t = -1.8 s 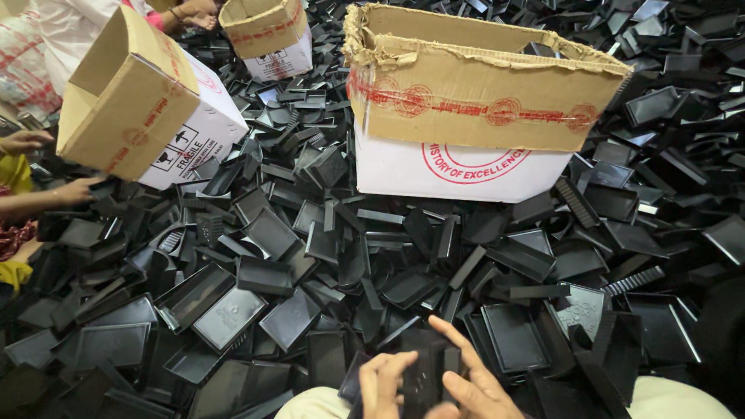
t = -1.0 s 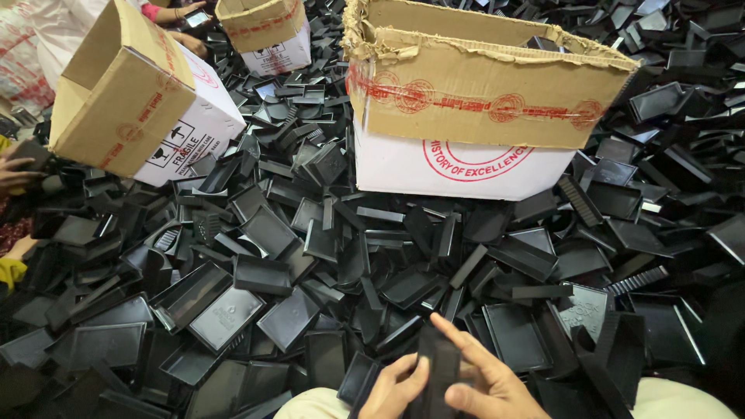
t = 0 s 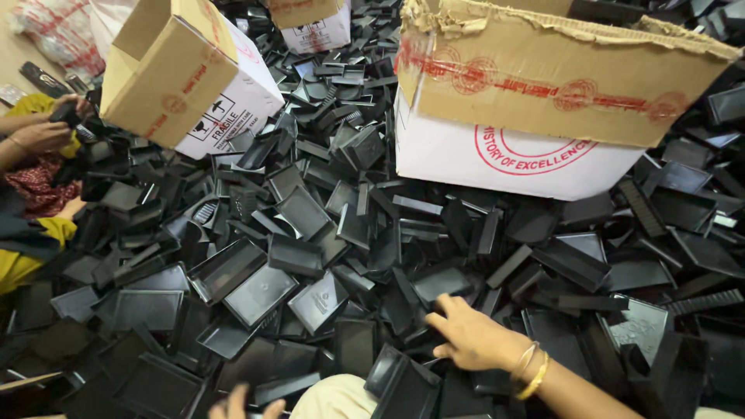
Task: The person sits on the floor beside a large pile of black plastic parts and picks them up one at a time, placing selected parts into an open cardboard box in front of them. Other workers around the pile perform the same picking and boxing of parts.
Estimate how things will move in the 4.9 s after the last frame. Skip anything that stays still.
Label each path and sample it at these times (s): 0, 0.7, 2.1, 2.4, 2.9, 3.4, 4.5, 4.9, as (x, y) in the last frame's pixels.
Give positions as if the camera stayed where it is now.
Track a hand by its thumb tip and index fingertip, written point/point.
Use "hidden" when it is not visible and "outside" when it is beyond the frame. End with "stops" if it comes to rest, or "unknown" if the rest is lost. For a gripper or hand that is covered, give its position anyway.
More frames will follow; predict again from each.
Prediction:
black ribbed plastic case: hidden (244, 293) (465, 361) (488, 355) (548, 26) (563, 1) hidden hidden
black ribbed plastic case half: hidden hidden hidden hidden hidden (450, 281) (436, 345) (473, 358)
black plastic tray half: hidden hidden hidden hidden hidden (607, 219) (523, 344) (561, 357)
left hand: (283, 374)/(247, 346) (281, 293)/(218, 262) (486, 387)/(450, 329) (465, 352)/(456, 322) (411, 336)/(381, 300) (450, 304)/(443, 279) (442, 376)/(429, 323) (425, 368)/(420, 359)
right hand: (440, 356)/(429, 318) (454, 371)/(415, 356) (499, 408)/(490, 339) (497, 397)/(513, 315) (600, 95)/(649, 28) (590, 236)/(610, 221) (548, 378)/(558, 302) (566, 405)/(566, 302)

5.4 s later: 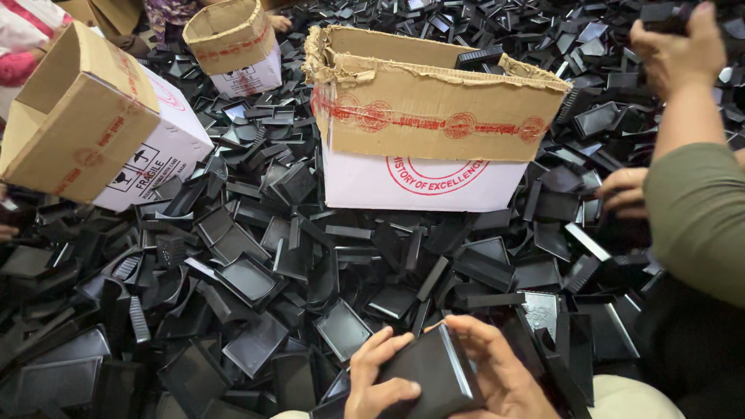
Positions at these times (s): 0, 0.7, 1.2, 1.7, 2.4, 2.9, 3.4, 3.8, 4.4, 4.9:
black ribbed plastic case half: (428, 375) (498, 16) (472, 62) (472, 62) (472, 62) (472, 62) (472, 62) hidden hidden hidden
black ribbed plastic case: hidden hidden hidden (169, 334) (405, 378) (435, 384) (432, 358) (515, 32) hidden hidden
left hand: (411, 396)/(407, 387) (241, 281)/(235, 272) (276, 283)/(261, 267) (206, 318)/(186, 322) (434, 404)/(402, 348) (461, 412)/(429, 366) (425, 403)/(403, 363) (288, 383)/(274, 360) outside (321, 362)/(301, 343)
right hand: (460, 410)/(458, 320) (466, 144)/(484, 107) (333, 368)/(346, 319) (382, 358)/(376, 322) (434, 369)/(417, 312) (504, 330)/(443, 307) (473, 312)/(437, 316) (492, 101)/(540, 37) (408, 389)/(405, 357) (407, 369)/(394, 297)

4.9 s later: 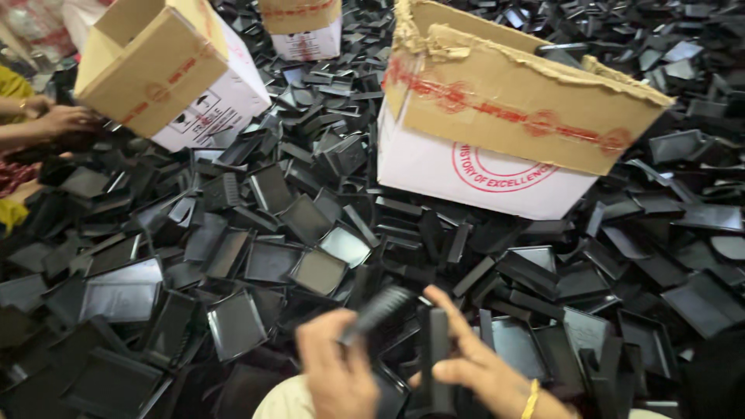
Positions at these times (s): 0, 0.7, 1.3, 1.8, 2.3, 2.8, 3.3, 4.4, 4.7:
black ribbed plastic case half: (377, 315) (426, 367) (435, 355) hidden hidden hidden hidden hidden hidden
black plastic tray half: (435, 358) (467, 371) hidden hidden hidden hidden hidden hidden hidden
black ribbed plastic case half: hidden hidden hidden hidden hidden (308, 333) (427, 350) (432, 344) hidden
black plastic tray half: hidden hidden hidden hidden hidden (476, 292) (442, 349) hidden hidden
left hand: (356, 336)/(342, 313) (425, 415)/(423, 411) (420, 394)/(405, 344) (379, 418)/(376, 389) (386, 332)/(382, 324) (277, 341)/(306, 313) (439, 377)/(412, 323) (395, 370)/(366, 344) outside/(425, 389)
right hand: (439, 362)/(433, 288) (473, 383)/(448, 314) (477, 342)/(460, 310) (459, 375)/(440, 324) (456, 342)/(457, 299) (495, 298)/(502, 286) (467, 328)/(435, 307) (467, 346)/(453, 308) (571, 71)/(593, 60)

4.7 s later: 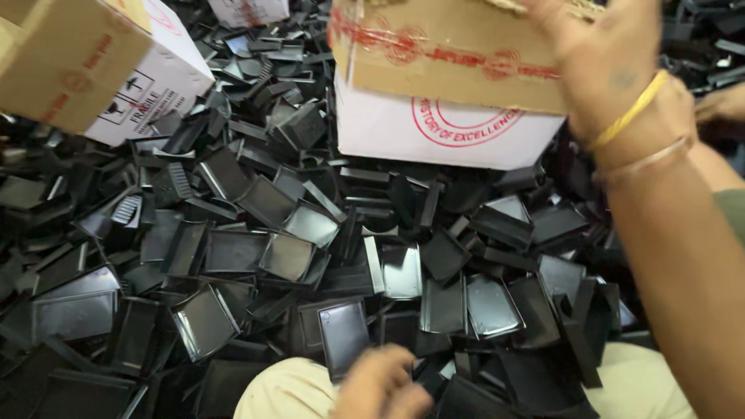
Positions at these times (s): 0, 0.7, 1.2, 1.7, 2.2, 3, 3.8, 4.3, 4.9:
black plastic tray half: hidden (481, 232) (500, 263) (500, 271) (529, 272) (514, 318) (428, 367) (442, 355) hidden
black ribbed plastic case half: hidden hidden hidden hidden hidden hidden (329, 321) (411, 348) (443, 335)
left hand: (422, 392)/(410, 352) (356, 357)/(349, 328) (427, 394)/(430, 334) outside/(445, 375) (422, 344)/(399, 321) outside/(437, 387) (332, 336)/(327, 312) (385, 383)/(387, 375) (411, 357)/(411, 335)
right hand: outside (488, 261)/(473, 255) (541, 279)/(518, 264) (537, 285)/(524, 269) (557, 304)/(564, 261) (531, 312)/(520, 263) (442, 350)/(423, 322) (442, 372)/(428, 302) (480, 321)/(457, 279)

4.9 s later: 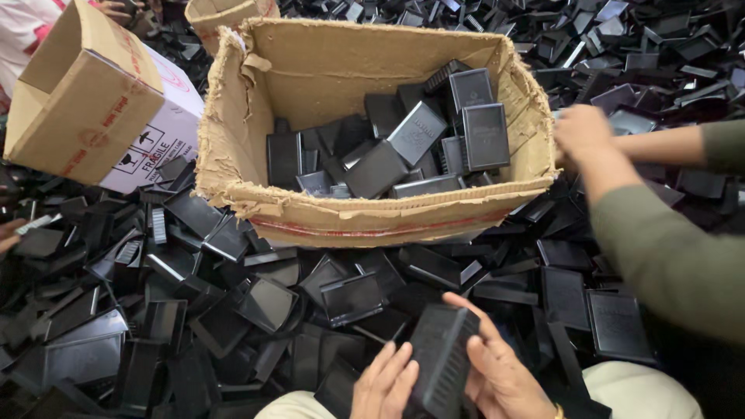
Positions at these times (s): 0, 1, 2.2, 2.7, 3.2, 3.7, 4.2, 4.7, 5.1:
black ribbed plastic case half: (440, 361) (408, 355) hidden hidden hidden hidden hidden hidden hidden
black plastic tray half: hidden hidden (509, 303) (471, 359) (464, 367) (487, 385) (464, 373) hidden hidden
black ribbed plastic case half: hidden hidden hidden (426, 358) (424, 361) (450, 376) (407, 354) (475, 383) (461, 355)
left hand: (411, 386)/(408, 362) (404, 380)/(377, 339) (444, 341)/(441, 317) (452, 397)/(420, 321) (443, 409)/(405, 332) (415, 400)/(424, 349) (446, 399)/(401, 343) (460, 399)/(453, 371) (425, 384)/(414, 342)
right hand: (474, 344)/(451, 304) (437, 357)/(430, 320) (508, 300)/(499, 263) (472, 363)/(459, 300) (475, 399)/(451, 327) (491, 405)/(467, 352) (463, 408)/(463, 324) outside/(482, 315) (489, 354)/(481, 316)

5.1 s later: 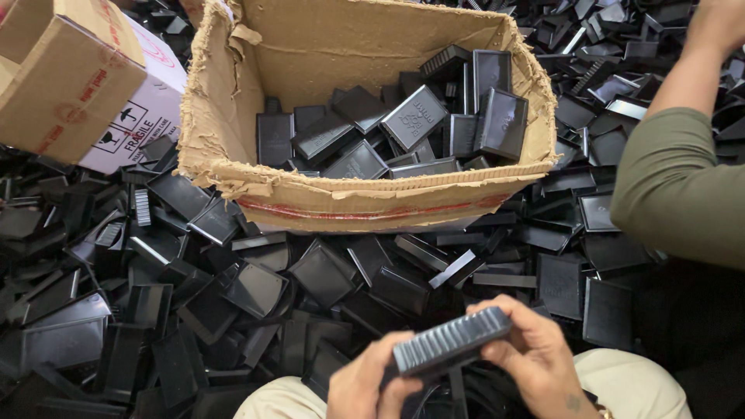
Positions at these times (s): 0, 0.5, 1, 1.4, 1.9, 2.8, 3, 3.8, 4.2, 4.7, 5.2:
black ribbed plastic case half: (452, 342) (262, 131) hidden hidden hidden hidden hidden hidden hidden hidden hidden
black plastic tray half: hidden hidden (445, 352) (528, 306) (526, 300) (449, 379) (447, 385) hidden hidden hidden hidden
black ribbed plastic case half: hidden hidden hidden hidden outside (407, 400) (418, 402) (434, 184) (390, 79) stops
black ribbed plastic case half: hidden hidden hidden hidden hidden hidden hidden hidden hidden outside (389, 411)
black plastic tray half: hidden hidden hidden hidden hidden hidden hidden (423, 372) (426, 374) outside (419, 400)
left hand: (415, 371)/(405, 329) (366, 280)/(366, 269) (405, 343)/(421, 316) (239, 368)/(238, 356) outside outside outside (310, 412)/(272, 363) outside outside (408, 413)/(393, 394)
right hand: (479, 341)/(473, 303) outside/(400, 390) (449, 384)/(460, 373) (540, 329)/(566, 315) (542, 318)/(542, 260) outside/(457, 320) outside/(459, 318) (456, 230)/(454, 203) (445, 418)/(415, 357) outside/(402, 392) outside/(427, 333)

